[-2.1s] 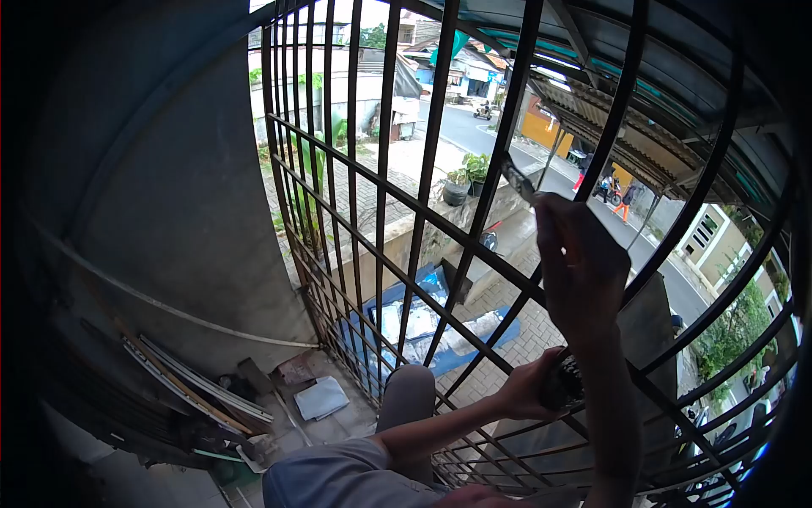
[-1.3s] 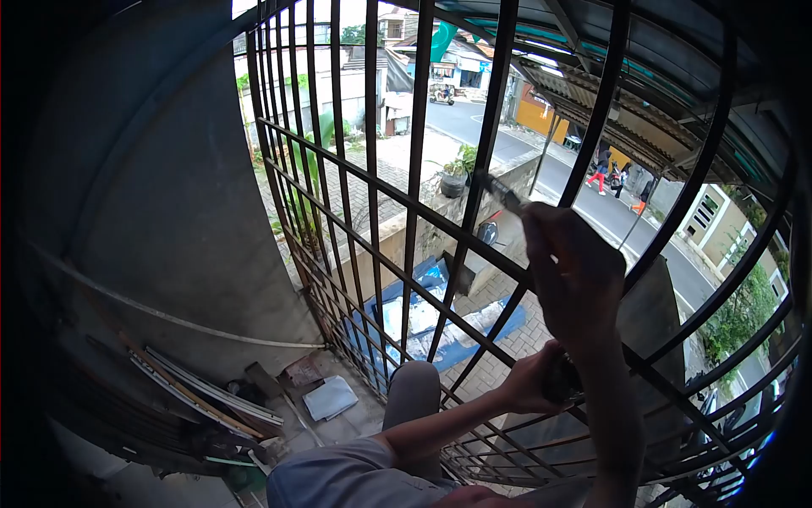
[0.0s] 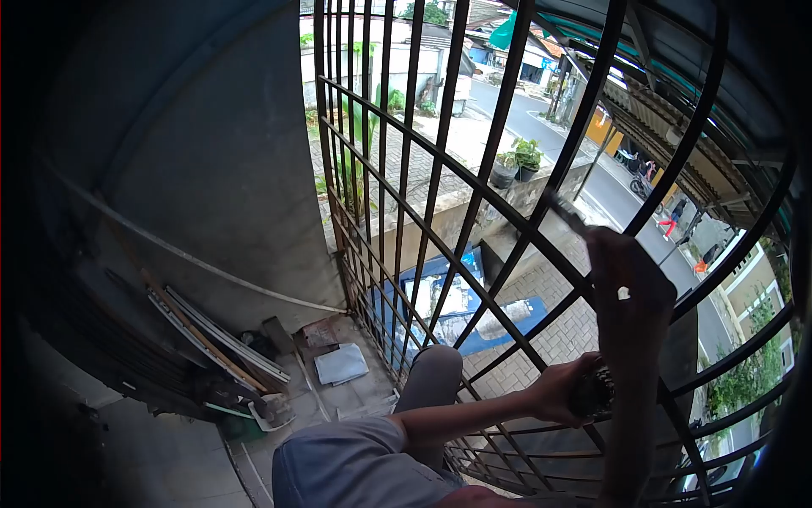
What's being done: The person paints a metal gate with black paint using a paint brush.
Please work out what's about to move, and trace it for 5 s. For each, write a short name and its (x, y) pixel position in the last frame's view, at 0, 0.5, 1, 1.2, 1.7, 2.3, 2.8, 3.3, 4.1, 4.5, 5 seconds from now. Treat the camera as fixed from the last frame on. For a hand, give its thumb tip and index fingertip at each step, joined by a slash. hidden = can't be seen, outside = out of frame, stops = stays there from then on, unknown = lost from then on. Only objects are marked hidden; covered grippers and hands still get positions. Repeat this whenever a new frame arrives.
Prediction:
paint brush with orange handle: (574, 221) (572, 213) (591, 209) (563, 228) (606, 198) (585, 226) (577, 219) (592, 224) (613, 200) (599, 218) (606, 234)
left hand: (584, 422)/(602, 358) (579, 419)/(602, 358) (582, 422)/(599, 370) (577, 421)/(602, 366) (581, 422)/(600, 362) (579, 424)/(599, 366) (580, 424)/(603, 365) (583, 422)/(597, 376) (580, 421)/(601, 358) stops
right hand: (590, 248)/(594, 238) (578, 260)/(581, 243) (600, 246)/(607, 233) (575, 258)/(582, 241) (620, 235)/(624, 223) (600, 253)/(602, 241) (586, 251)/(588, 239) (613, 247)/(613, 235) (626, 232)/(627, 216) (622, 245)/(619, 232) (612, 255)/(614, 244)

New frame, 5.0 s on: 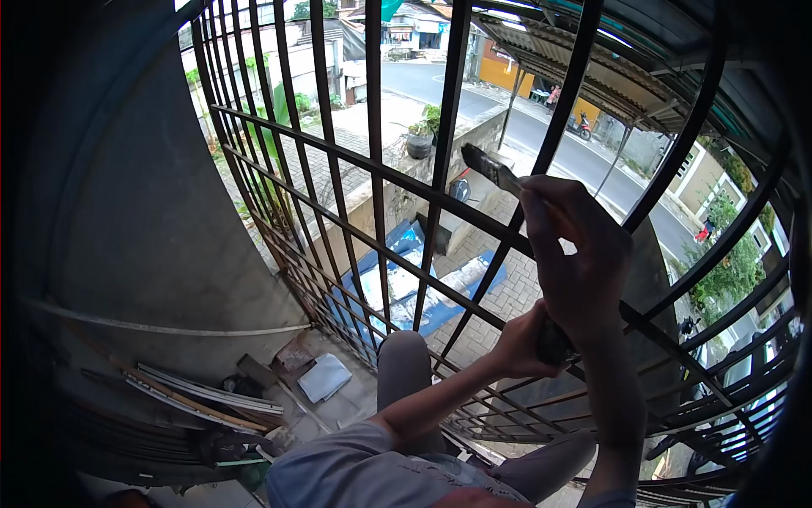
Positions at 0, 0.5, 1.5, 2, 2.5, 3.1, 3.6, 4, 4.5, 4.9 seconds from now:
paint brush with orange handle: (506, 179) (549, 317) (502, 220) (481, 204) (459, 222) (483, 203) (484, 212) (483, 199) (490, 236) (629, 362)
cup of black paint: (552, 339) (571, 320) (587, 325) (575, 328) hidden hidden (581, 326) (579, 325) (591, 326) (567, 333)
left hand: (557, 371)/(558, 304) (564, 371)/(562, 308) (559, 366)/(558, 321) (553, 370)/(557, 331) unknown
right hand: (519, 200)/(520, 188) (559, 338)/(570, 309) (515, 255)/(518, 231) (486, 234)/(487, 209) (467, 255)/(461, 230) (504, 243)/(489, 225) (502, 244)/(487, 229) (500, 233)/(498, 218) (518, 279)/(505, 255) (659, 405)/(652, 379)

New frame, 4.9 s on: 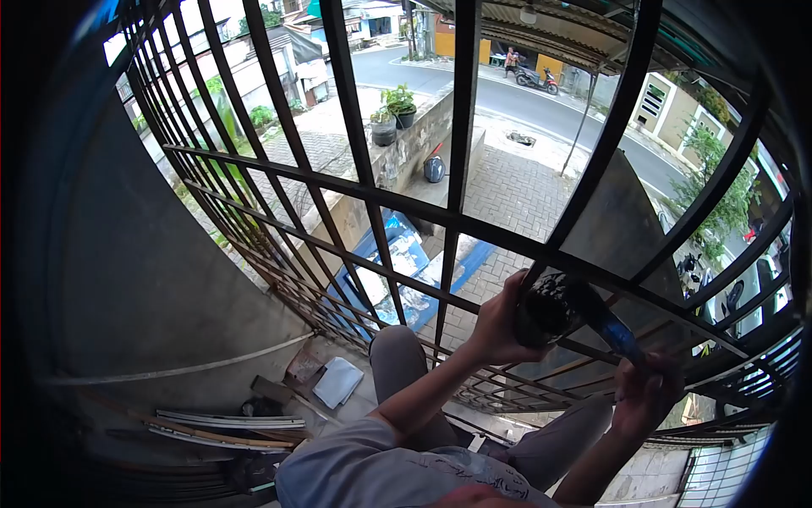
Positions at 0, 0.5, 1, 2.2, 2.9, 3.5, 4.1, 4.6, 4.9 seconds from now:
paint brush with orange handle: (619, 338) (613, 366) (622, 367) (614, 346) (590, 335) (578, 327) stops
right hand: (658, 385)/(648, 353) (671, 397)/(646, 374) (681, 394)/(665, 345) (634, 369)/(652, 342) (589, 361)/(605, 337) (586, 355)/(600, 335) (578, 358)/(589, 335) stops

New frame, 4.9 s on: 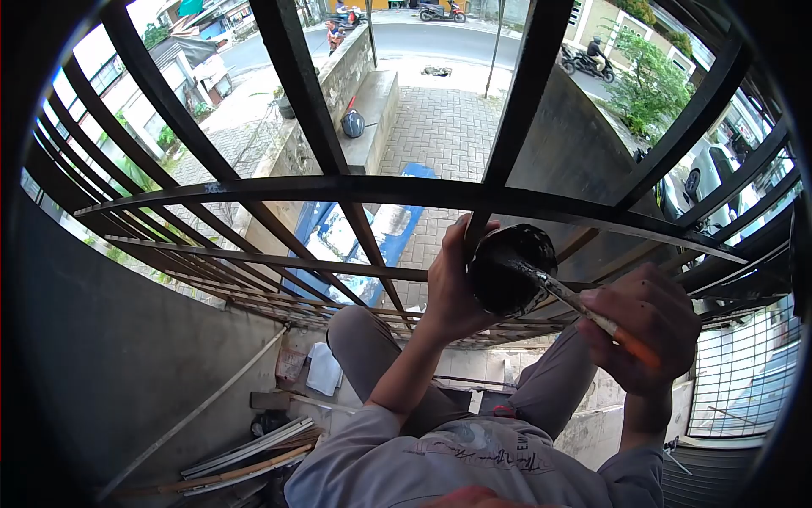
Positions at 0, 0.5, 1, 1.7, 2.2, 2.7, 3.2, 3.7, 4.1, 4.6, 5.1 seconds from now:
paint brush with orange handle: (565, 293) (564, 290) (541, 280) (523, 282) (524, 277) (527, 284) (519, 284) (618, 281) (606, 276) (597, 84) (326, 156)
right hand: (571, 324)/(593, 300) (564, 312)/(579, 295) (545, 301)/(549, 277) (526, 302)/(531, 274) (524, 299)/(530, 271) (519, 299)/(526, 270) (519, 301)/(524, 273) (670, 296)/(658, 278) (668, 292)/(644, 271) (716, 185)/(704, 99) (409, 195)/(402, 130)

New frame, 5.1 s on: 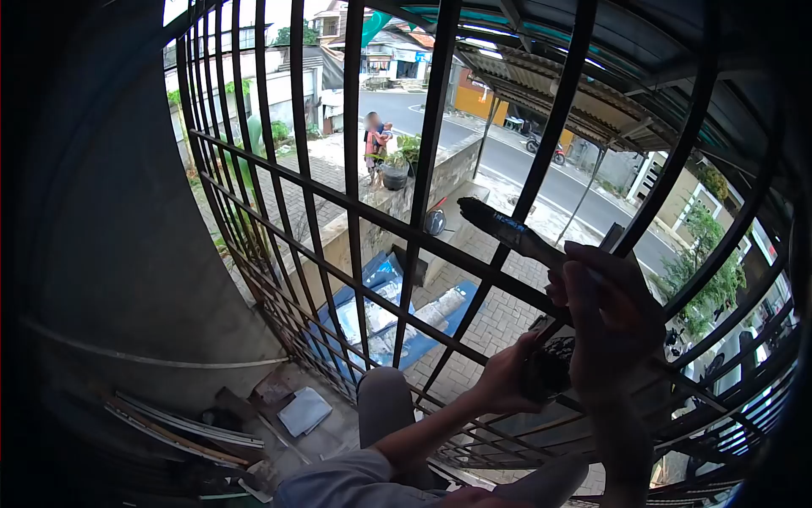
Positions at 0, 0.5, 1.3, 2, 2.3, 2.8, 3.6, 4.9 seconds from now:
paint brush with orange handle: (535, 248) (507, 252) (483, 247) (470, 232) (483, 224) (479, 231) (442, 246) (463, 216)
cup of black paint: (549, 366) (554, 370) (533, 389) (543, 387) (549, 382) (535, 395) (536, 396) (561, 374)
left hand: (542, 403)/(540, 332) (546, 402)/(545, 333) (544, 409)/(546, 364) (544, 409)/(549, 354) (542, 408)/(546, 343) (540, 412)/(548, 352) (539, 414)/(549, 358) (547, 405)/(548, 337)
right hand: (561, 277)/(569, 252) (541, 278)/(546, 253) (497, 255)/(500, 247) (474, 237)/(480, 226) (480, 231)/(481, 219) (492, 243)/(494, 220) (447, 255)/(455, 243) (459, 213)/(469, 211)

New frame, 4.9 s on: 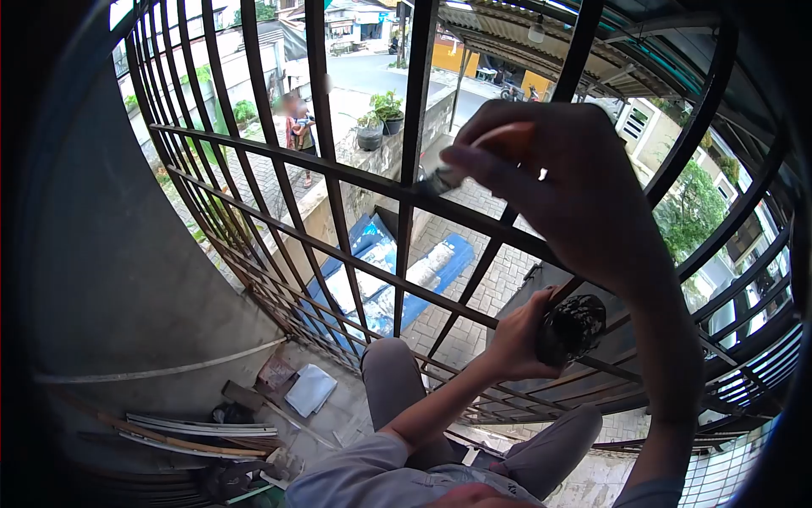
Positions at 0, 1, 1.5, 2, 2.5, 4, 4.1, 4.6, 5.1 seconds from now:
paint brush with orange handle: (462, 163) (436, 161) (474, 170) (494, 162) (480, 165) (569, 202) (538, 215) (603, 238) (624, 240)
right hand: (456, 159)/(466, 155) (409, 136)/(438, 118) (453, 138)/(474, 128) (478, 116)/(500, 122) (489, 128)/(512, 135) (555, 196)/(560, 202) (543, 208)/(555, 209) (601, 235)/(603, 229) (635, 232)/(638, 225)

